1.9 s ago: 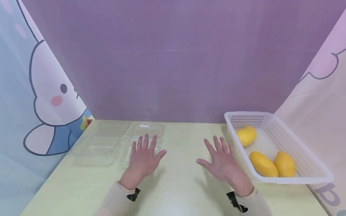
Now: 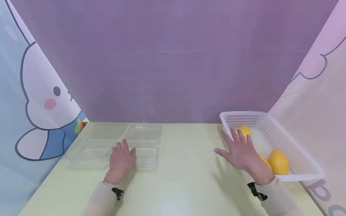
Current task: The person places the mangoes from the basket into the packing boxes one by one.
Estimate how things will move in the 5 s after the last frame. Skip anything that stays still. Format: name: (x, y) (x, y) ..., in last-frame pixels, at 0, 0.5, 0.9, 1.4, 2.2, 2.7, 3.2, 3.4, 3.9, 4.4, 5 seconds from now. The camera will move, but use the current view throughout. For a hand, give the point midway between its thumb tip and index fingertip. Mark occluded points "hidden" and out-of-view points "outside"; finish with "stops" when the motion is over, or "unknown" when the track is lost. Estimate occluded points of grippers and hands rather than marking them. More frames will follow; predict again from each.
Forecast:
clear plastic clamshell box: (141, 146) (141, 146) (144, 146) (149, 148) (156, 150) (160, 151) (164, 152) (166, 152) (168, 153) stops
left hand: (127, 145) (123, 149) (123, 153) (127, 151) (134, 153) (139, 154) (143, 155) (145, 155) (147, 155) stops
right hand: (218, 140) (229, 137) (240, 138) (246, 142) (247, 148) (246, 152) (246, 154) (246, 154) (247, 156) (247, 156) (244, 154)

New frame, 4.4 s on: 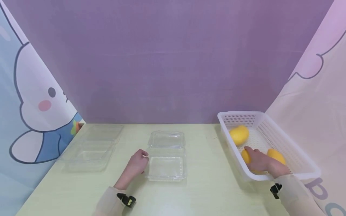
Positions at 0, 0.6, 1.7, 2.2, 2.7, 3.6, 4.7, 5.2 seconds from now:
yellow mango: (254, 162) (255, 159) (254, 147) (247, 145) (238, 142) (222, 141) (201, 147) (192, 149)
left hand: (145, 157) (146, 157) (149, 157) (151, 158) (152, 159) stops
right hand: (245, 156) (242, 154) (244, 141) (238, 139) (230, 136) (215, 134) (195, 141) (185, 144)

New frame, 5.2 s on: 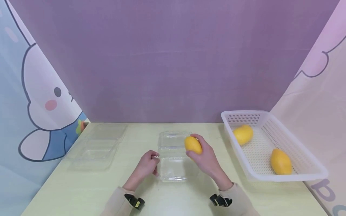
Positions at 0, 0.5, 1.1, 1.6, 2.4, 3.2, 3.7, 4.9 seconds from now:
yellow mango: (195, 149) (186, 152) (179, 157) (176, 161) (172, 164) stops
right hand: (188, 143) (180, 146) (172, 152) (168, 158) (165, 162) (165, 163) (165, 164) (177, 162)

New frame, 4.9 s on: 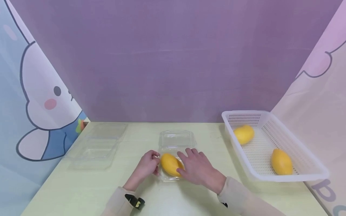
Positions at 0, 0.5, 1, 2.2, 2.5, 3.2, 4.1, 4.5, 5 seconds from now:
right hand: (177, 162) (185, 158) (197, 151) (227, 143) (234, 142) (247, 140) (263, 142) (269, 146) (272, 150)

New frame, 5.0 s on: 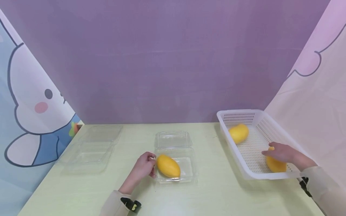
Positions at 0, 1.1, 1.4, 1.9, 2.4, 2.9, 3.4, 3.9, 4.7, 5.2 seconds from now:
yellow mango: (276, 160) (270, 162) (268, 162) (265, 160) (264, 155) (264, 152) (263, 146) (262, 144) (266, 139) (256, 143)
right hand: (266, 148) (258, 158) (257, 159) (253, 155) (251, 150) (252, 145) (252, 139) (250, 135) (256, 128) (247, 133)

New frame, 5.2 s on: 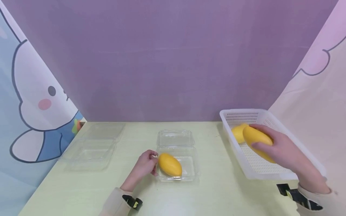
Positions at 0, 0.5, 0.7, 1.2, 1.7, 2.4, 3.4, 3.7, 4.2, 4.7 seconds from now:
yellow mango: (260, 144) (248, 148) (243, 149) (230, 148) (219, 147) (208, 147) (191, 150) (189, 151) (185, 155) (184, 158)
right hand: (250, 133) (240, 137) (234, 139) (221, 140) (212, 138) (202, 139) (186, 145) (183, 146) (178, 150) (177, 153)

